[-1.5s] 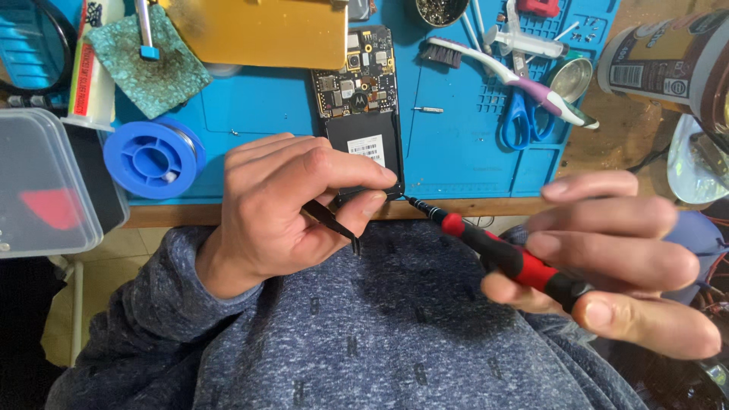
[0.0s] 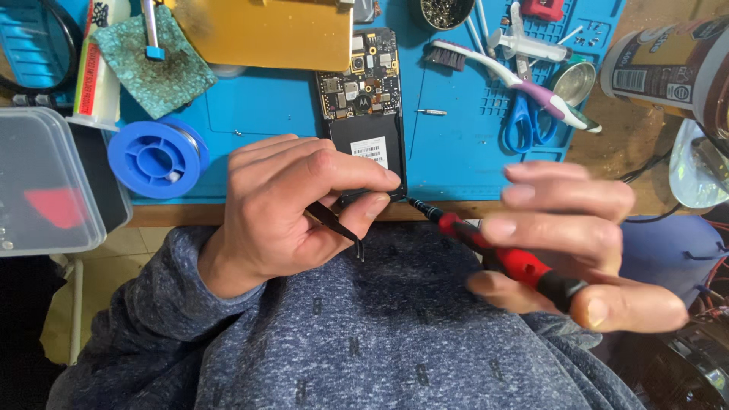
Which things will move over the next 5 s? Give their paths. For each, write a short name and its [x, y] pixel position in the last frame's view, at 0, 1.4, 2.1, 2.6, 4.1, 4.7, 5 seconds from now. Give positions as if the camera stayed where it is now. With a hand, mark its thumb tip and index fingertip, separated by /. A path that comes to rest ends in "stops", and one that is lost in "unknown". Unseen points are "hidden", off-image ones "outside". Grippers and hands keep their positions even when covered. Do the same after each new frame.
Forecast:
black curved tweezers: [326, 218] [326, 216] [328, 216] [329, 216] [359, 188] stops
left hand: [388, 188]/[391, 185] [389, 187]/[390, 185] [393, 189]/[394, 184] [394, 187]/[394, 186] [381, 175]/[405, 162] stops
right hand: [464, 280]/[574, 309] [456, 266]/[552, 295] [466, 271]/[586, 304] [502, 284]/[582, 311] [451, 262]/[569, 313] [506, 292]/[561, 309] [457, 258]/[515, 265]

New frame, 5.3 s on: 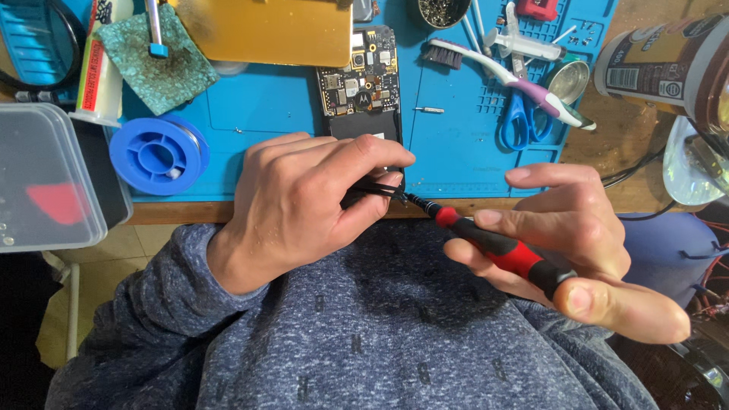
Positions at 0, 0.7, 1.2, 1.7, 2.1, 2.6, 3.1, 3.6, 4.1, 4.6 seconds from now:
red and black screwdriver: [487, 241] [641, 193] [648, 166] [632, 170] [621, 173] [619, 173] [541, 165] [430, 105] [432, 109] [437, 116]
black curved tweezers: [359, 186] [372, 209] [328, 185] [292, 158] [313, 128] hidden hidden hidden hidden hidden
opened black smartphone: [363, 116] [372, 130] [386, 134] [386, 134] [386, 134] [386, 134] [386, 134] [377, 139] [381, 146] [380, 148]
gold circuit board holder: [263, 22] [263, 22] [263, 22] [263, 22] [263, 22] [263, 22] outside outside outside outside
left hand: [380, 171]/[405, 161] [394, 198]/[419, 191] [348, 203]/[348, 186] [315, 159]/[285, 160] [337, 123]/[332, 80] [346, 103]/[353, 56] [320, 104]/[336, 57] [314, 97]/[334, 49] [320, 103]/[358, 71] [336, 107]/[363, 71]
right hand: [456, 247]/[558, 277] [640, 207]/[667, 181] [678, 200]/[713, 167] [670, 206]/[702, 168] [673, 196]/[691, 162] [670, 195]/[681, 157] [512, 177]/[503, 130] [393, 121]/[403, 46] [402, 111]/[408, 64] [410, 126]/[407, 67]

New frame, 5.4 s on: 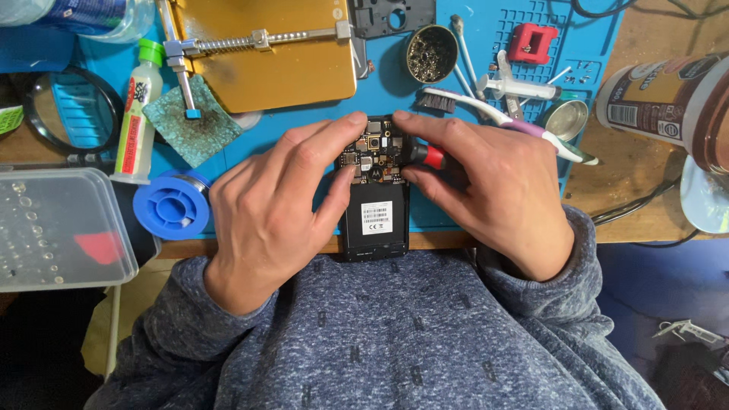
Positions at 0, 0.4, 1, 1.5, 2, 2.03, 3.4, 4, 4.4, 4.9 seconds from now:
red and black screwdriver: [437, 159] [438, 160] [432, 160] [431, 161] [435, 162] [436, 162] [498, 209] [506, 235] [594, 358] [515, 321]
black curved tweezers: hidden hidden hidden hidden [320, 174] [320, 173] [311, 231] [341, 261] [349, 257] [361, 252]
opened black smartphone: [375, 188] [375, 187] [373, 186] [373, 186] [374, 185] [374, 184] [393, 227] [398, 249] [407, 267] [401, 228]
left hand: [350, 153]/[357, 120] [355, 158]/[360, 120] [341, 148]/[356, 120] [351, 153]/[359, 123] [348, 153]/[334, 102] [349, 154]/[334, 102] [368, 248]/[357, 194] [370, 278]/[382, 232] [379, 338]/[413, 324] [345, 307]/[361, 300]
right hand: [408, 169]/[404, 117] [407, 167]/[406, 116] [399, 169]/[403, 120] [400, 169]/[405, 122] [403, 170]/[407, 118] [403, 170]/[407, 118] [442, 254]/[446, 214] [442, 265]/[436, 232] [482, 342]/[489, 323] [441, 319]/[432, 315]

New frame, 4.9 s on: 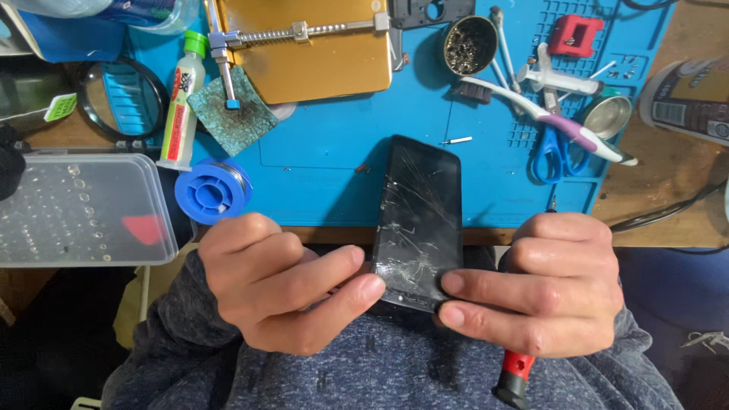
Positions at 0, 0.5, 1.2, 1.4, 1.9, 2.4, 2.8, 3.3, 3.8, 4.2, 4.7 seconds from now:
red and black screwdriver: [529, 319] [597, 193] [602, 190] [601, 194] [608, 198] [618, 174] [630, 158] [626, 202] [611, 235] [615, 234] [611, 162]
black curved tweezers: [378, 243] [391, 238] [357, 222] [371, 254] [387, 260] [387, 243] [408, 220] [398, 237] [389, 254] [394, 263] [389, 222]
opened black smartphone: [418, 222] [458, 193] [466, 201] [463, 201] [463, 203] [474, 191] [481, 188] [468, 202] [453, 215] [453, 212] [477, 196]
left hand: [361, 295]/[376, 290] [390, 204]/[406, 205] [370, 222]/[406, 221] [368, 229]/[396, 229] [369, 233]/[394, 235] [396, 237]/[408, 212] [416, 190]/[440, 181] [415, 228]/[430, 191] [400, 234]/[403, 222] [368, 233]/[400, 233] [411, 228]/[409, 200]
right hand: [454, 313]/[445, 308] [521, 238]/[511, 190] [547, 224]/[524, 191] [544, 232]/[521, 197] [552, 225]/[535, 194] [576, 181]/[549, 164] [589, 159]/[559, 143] [555, 212]/[545, 183] [528, 247]/[533, 210] [532, 252]/[543, 212] [592, 171]/[522, 146]

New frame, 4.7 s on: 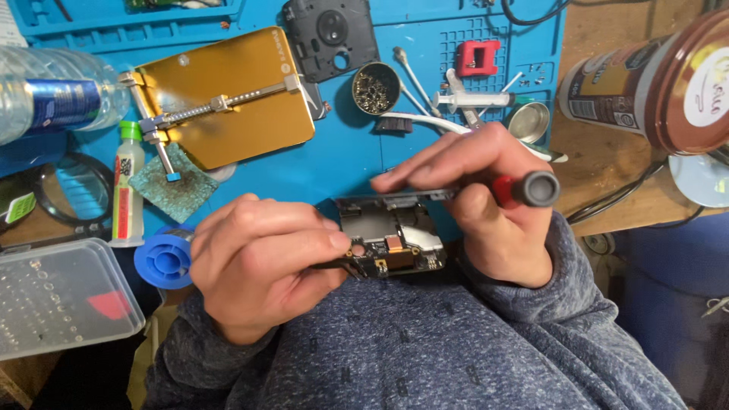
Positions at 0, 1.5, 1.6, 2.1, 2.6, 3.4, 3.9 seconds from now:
red and black screwdriver: [492, 184] [511, 249] [513, 249] [526, 241] [522, 230] [495, 222] [449, 201]
black curved tweezers: [325, 265] [316, 277] [317, 278] [322, 287] [324, 283] [308, 255] [268, 227]
opened black smartphone: [393, 230] [382, 222] [382, 222] [385, 221] [381, 225] [382, 226] [347, 222]
left hand: [345, 267]/[341, 241] [334, 276]/[334, 250] [335, 276]/[335, 250] [338, 280]/[328, 261] [339, 285]/[333, 249] [340, 264]/[340, 227] [313, 209]/[279, 166]
right hand: [466, 200]/[426, 177] [433, 265]/[431, 243] [434, 263]/[437, 239] [431, 255]/[483, 225] [431, 261]/[453, 223] [425, 242]/[414, 209] [385, 198]/[401, 125]

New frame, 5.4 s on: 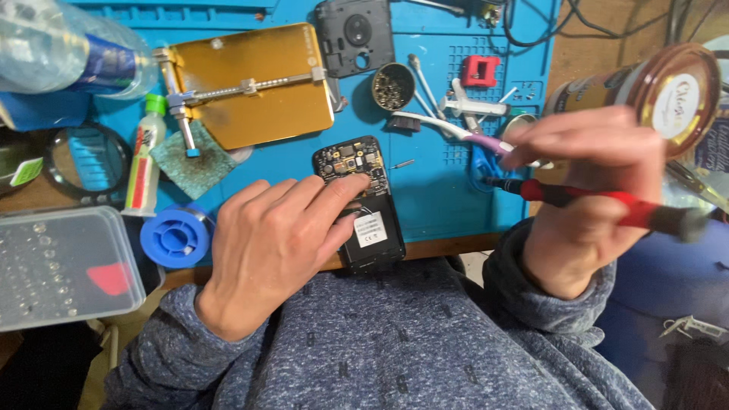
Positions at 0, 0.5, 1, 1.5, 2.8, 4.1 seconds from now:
red and black screwdriver: [587, 200] [624, 194] [603, 153] [526, 139] [529, 196] [531, 202]
black curved tweezers: [344, 212] [348, 204] [364, 209] hidden [327, 214] [337, 216]
left hand: [348, 210]/[362, 181] [348, 202]/[364, 175] [379, 205]/[376, 195] [385, 219]/[390, 190] [387, 225]/[382, 213] [392, 211]/[384, 205]
right hand: [607, 216]/[545, 148] [685, 208]/[660, 177] [607, 163]/[621, 150] [513, 150]/[538, 140] [574, 199]/[565, 172] [562, 215]/[569, 193]

